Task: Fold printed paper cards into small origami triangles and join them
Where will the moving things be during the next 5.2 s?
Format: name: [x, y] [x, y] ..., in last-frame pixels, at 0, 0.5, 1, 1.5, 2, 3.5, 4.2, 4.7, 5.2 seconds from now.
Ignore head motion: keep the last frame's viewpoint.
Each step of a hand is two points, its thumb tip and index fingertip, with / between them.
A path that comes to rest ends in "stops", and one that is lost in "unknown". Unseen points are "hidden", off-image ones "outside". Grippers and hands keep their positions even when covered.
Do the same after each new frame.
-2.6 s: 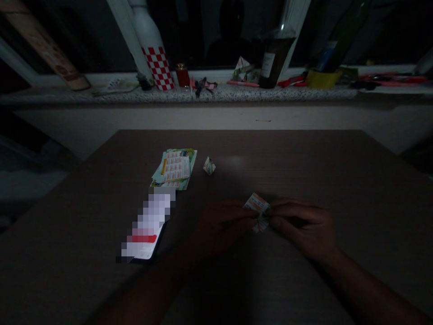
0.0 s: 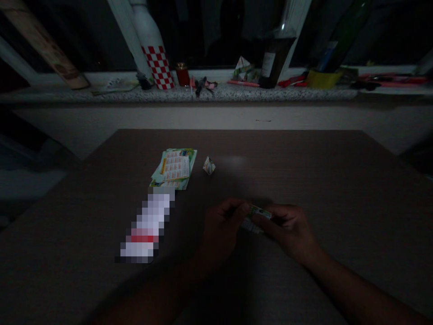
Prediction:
folded printed paper card: [256, 218] [253, 220] [259, 213] [260, 215] [259, 211] [255, 206] [253, 207] [254, 210] [253, 222]
left hand: [249, 206]/[252, 211] [248, 206]/[250, 210] [248, 207]/[249, 215] [249, 209]/[248, 217] [246, 206]/[246, 214] [243, 211]/[247, 204] [246, 213]/[247, 216] [249, 213]/[242, 214] [251, 213]/[253, 220]
right hand: [253, 217]/[259, 230] [259, 213]/[259, 231] [262, 209]/[257, 217] [256, 215]/[255, 222] [252, 219]/[253, 226] [266, 213]/[261, 207] [263, 210]/[264, 213] [261, 212]/[268, 219] [261, 217]/[265, 221]

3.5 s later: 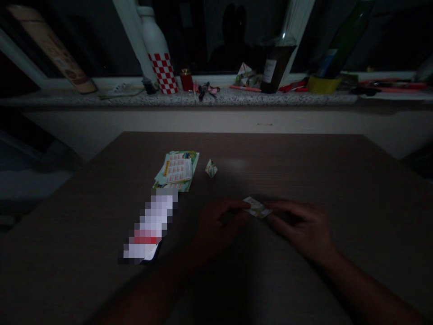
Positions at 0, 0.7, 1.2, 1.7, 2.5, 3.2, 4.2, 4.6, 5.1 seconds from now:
folded printed paper card: [256, 209] [255, 209] [256, 213] [254, 224] [260, 216] [258, 211] [261, 216] [264, 221] [266, 227]
left hand: [245, 214]/[249, 206] [248, 216]/[249, 218] [251, 215]/[244, 216] [253, 215]/[254, 223] [253, 210]/[253, 216] [250, 208]/[250, 213] [254, 212]/[255, 224] [257, 216]/[256, 232] [261, 220]/[258, 236]
right hand: [267, 215]/[263, 210] [265, 213]/[266, 216] [263, 215]/[269, 222] [263, 220]/[267, 224] [259, 219]/[267, 237] [254, 225]/[262, 244] [258, 227]/[264, 244] [267, 221]/[272, 243] [272, 217]/[277, 243]

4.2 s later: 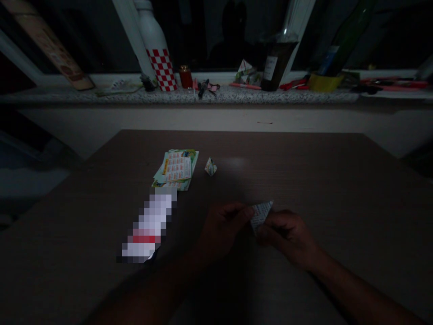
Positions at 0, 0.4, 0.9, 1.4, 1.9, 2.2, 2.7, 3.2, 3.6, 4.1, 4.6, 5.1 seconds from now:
folded printed paper card: [260, 215] [264, 221] [266, 226] [266, 230] [255, 222] [255, 220] [256, 227] [256, 223] [257, 225] [258, 225] [258, 227] [255, 224]
left hand: [254, 211]/[255, 224] [257, 215]/[256, 231] [261, 219]/[258, 235] [261, 223]/[258, 235] [253, 211]/[249, 220] [252, 212]/[248, 221] [251, 208]/[245, 227] [252, 207]/[255, 234] [253, 209]/[260, 241] [254, 210]/[260, 238] [255, 213]/[257, 238] [251, 209]/[260, 237]
right hand: [258, 227]/[263, 243] [267, 220]/[272, 242] [272, 216]/[277, 242] [278, 211]/[279, 243] [259, 228]/[255, 228] [260, 223]/[256, 209] [259, 226]/[254, 225] [250, 223]/[251, 231] [250, 225]/[251, 234] [250, 225]/[252, 224] [250, 231]/[253, 225] [257, 225]/[253, 222]

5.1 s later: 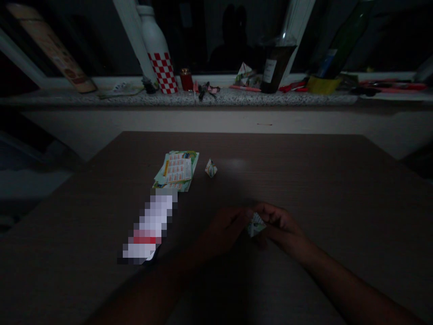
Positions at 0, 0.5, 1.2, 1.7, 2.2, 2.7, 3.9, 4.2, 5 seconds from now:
folded printed paper card: [255, 225] [250, 214] [253, 214] [261, 227] [257, 226] [255, 223] [262, 236] [259, 241] [258, 227]
left hand: [251, 210]/[260, 238] [246, 206]/[243, 223] [255, 218]/[248, 227] [259, 222]/[252, 239] [269, 232]/[259, 252] [265, 229]/[255, 251] [257, 223]/[250, 238] [256, 225]/[249, 239] [254, 215]/[248, 235]
right hand: [257, 226]/[253, 223] [255, 216]/[250, 214] [257, 215]/[256, 209] [262, 215]/[267, 233] [260, 219]/[265, 239] [260, 219]/[268, 238] [260, 219]/[264, 239] [258, 226]/[267, 244] [264, 215]/[270, 239]

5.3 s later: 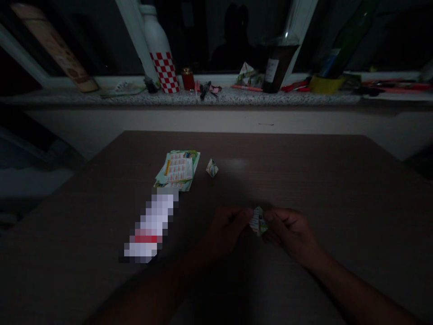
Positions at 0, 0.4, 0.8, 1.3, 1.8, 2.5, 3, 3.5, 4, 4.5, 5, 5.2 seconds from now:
folded printed paper card: [258, 221] [257, 216] [250, 206] [255, 223] [256, 235] [273, 223] [273, 227] [267, 235] [262, 227] [261, 228] [248, 227] [256, 218]
left hand: [252, 209]/[249, 231] [254, 211]/[251, 229] [251, 206]/[249, 222] [250, 214]/[241, 222] [254, 222]/[253, 228] [262, 236]/[260, 238] [279, 255]/[276, 254] [266, 229]/[263, 238] [262, 227]/[256, 233] [261, 226]/[255, 234] [252, 218]/[251, 237] [252, 215]/[254, 212]
right hand: [264, 214]/[267, 237] [261, 214]/[266, 237] [257, 221]/[257, 206] [263, 219]/[257, 220] [258, 225]/[259, 233] [275, 200]/[272, 209] [269, 203]/[265, 205] [261, 210]/[257, 209] [261, 218]/[267, 241] [261, 223]/[270, 248] [265, 224]/[259, 220] [265, 224]/[262, 222]

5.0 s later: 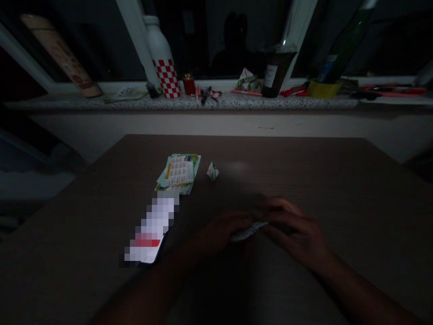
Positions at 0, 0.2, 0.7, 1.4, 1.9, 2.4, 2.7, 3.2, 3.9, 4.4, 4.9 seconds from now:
folded printed paper card: [249, 231] [257, 222] [259, 227] [253, 219] [254, 218] [262, 211] [253, 214] [252, 222] [249, 216] [234, 193] [223, 170]
left hand: [253, 222]/[252, 240] [253, 219]/[254, 216] [256, 228]/[257, 232] [255, 221]/[251, 224] [255, 227]/[257, 213] [255, 217]/[258, 217] [250, 220]/[251, 226] [255, 222]/[252, 224] [255, 217]/[251, 219] [230, 193]/[230, 196] [201, 183]/[193, 181]
right hand: [265, 227]/[259, 224] [266, 227]/[262, 226] [261, 229]/[259, 234] [258, 221]/[255, 221] [258, 217]/[256, 213] [261, 217]/[259, 200] [256, 220]/[255, 199] [259, 219]/[267, 220] [254, 225]/[243, 212] [237, 198]/[231, 198] [223, 174]/[221, 176]

